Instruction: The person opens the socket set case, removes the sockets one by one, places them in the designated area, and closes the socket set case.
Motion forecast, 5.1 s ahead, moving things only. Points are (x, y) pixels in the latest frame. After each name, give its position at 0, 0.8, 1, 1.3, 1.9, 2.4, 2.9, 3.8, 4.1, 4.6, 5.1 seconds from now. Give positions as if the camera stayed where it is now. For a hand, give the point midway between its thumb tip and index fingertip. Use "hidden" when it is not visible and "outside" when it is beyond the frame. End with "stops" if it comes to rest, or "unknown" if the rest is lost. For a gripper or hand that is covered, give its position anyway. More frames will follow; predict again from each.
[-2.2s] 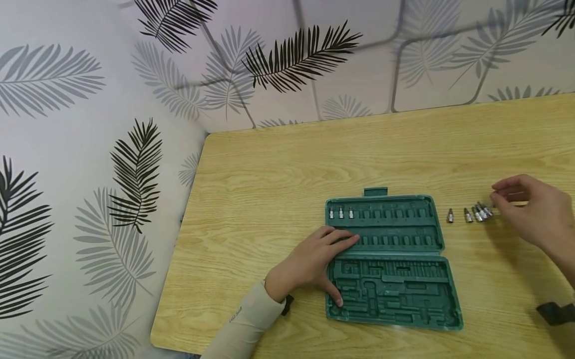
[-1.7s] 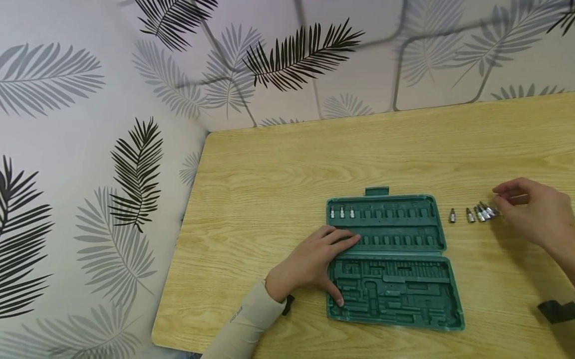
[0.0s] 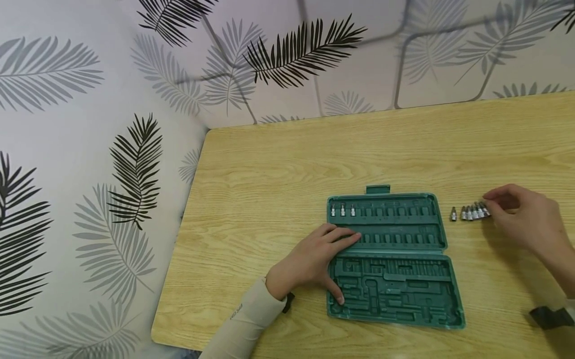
silver bit socket: (353, 211) (353, 211) (353, 211) (353, 211) (353, 211) (353, 211) (353, 211) (354, 209) (354, 211) (354, 211) (361, 201)
right hand: (472, 200) (466, 199) (464, 200) (463, 200) (465, 199) (440, 190) (363, 202) (348, 208) (350, 211) (350, 211) (357, 202)

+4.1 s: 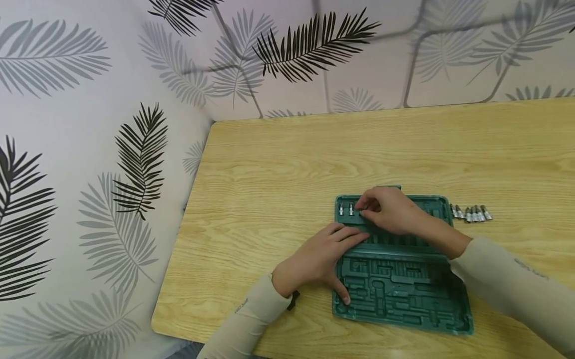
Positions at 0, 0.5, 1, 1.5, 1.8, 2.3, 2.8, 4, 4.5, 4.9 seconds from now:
silver bit socket: (360, 210) (360, 210) (368, 201) (439, 180) (474, 183) (494, 190) (499, 199) (492, 210) stops
right hand: (355, 210) (355, 210) (363, 201) (423, 181) (453, 184) (475, 190) (482, 199) (481, 205) (484, 199) (462, 192)

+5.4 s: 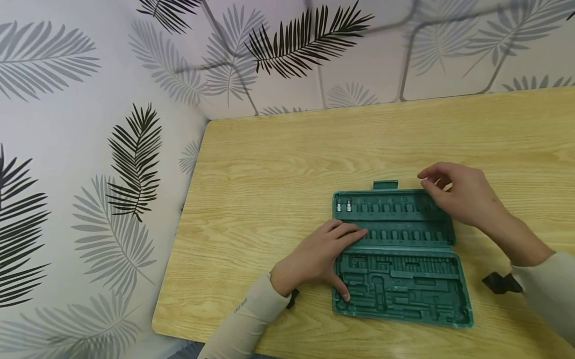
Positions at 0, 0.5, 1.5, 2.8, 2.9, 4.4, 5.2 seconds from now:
silver bit socket: (349, 206) (349, 206) (349, 205) (355, 190) (359, 188) (477, 181) (497, 190)
right hand: (411, 181) (367, 186) (344, 200) (350, 188) (354, 187) (461, 182) (480, 190)

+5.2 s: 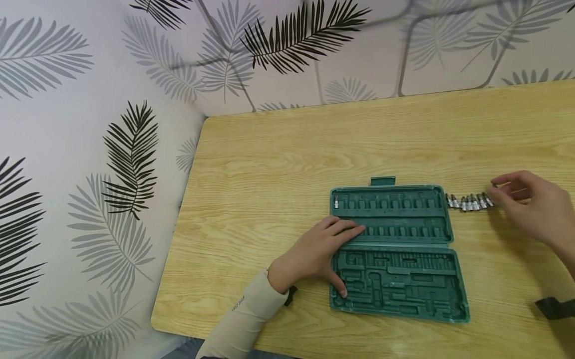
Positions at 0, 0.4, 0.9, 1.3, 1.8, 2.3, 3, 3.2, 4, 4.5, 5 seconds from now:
silver bit socket: (495, 186) (494, 192) (492, 196) stops
right hand: (478, 186) (480, 190) (481, 190) (476, 186) (440, 178) (413, 175) (393, 177) (386, 177) (360, 183) (341, 196) (334, 198)

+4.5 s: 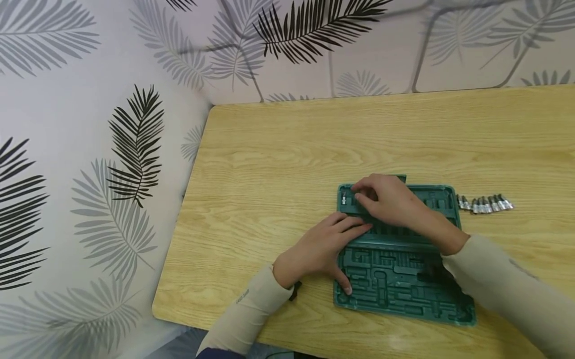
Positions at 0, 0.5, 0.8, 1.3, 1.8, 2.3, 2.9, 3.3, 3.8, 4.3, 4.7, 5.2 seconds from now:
silver bit socket: (343, 199) (343, 199) (344, 199) (344, 196) (357, 186) (400, 181) (451, 177) (475, 184) (499, 182) (513, 185) (510, 194) (512, 198)
right hand: (350, 193) (342, 194) (341, 194) (340, 198) (353, 187) (393, 181) (439, 181) (461, 187) (486, 185) (499, 186) (498, 189) (500, 191)

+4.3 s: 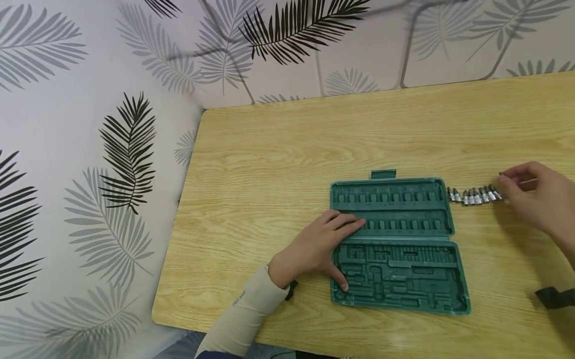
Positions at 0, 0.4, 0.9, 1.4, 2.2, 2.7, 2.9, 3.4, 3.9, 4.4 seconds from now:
green socket set case: (396, 240) (396, 240) (396, 240) (396, 240) (396, 240) (396, 240) (396, 239) (396, 238) (395, 231) (394, 254)
silver bit socket: (501, 176) (499, 184) (501, 188) (502, 189) hidden hidden hidden hidden hidden (556, 200)
left hand: (352, 250) (352, 250) (352, 250) (352, 250) (339, 212) (333, 184) (337, 196) (329, 207) (333, 215) (332, 228)
right hand: (487, 177) (487, 180) (489, 182) (490, 180) (478, 164) (425, 162) (408, 177) (395, 177) (400, 172) (426, 212)

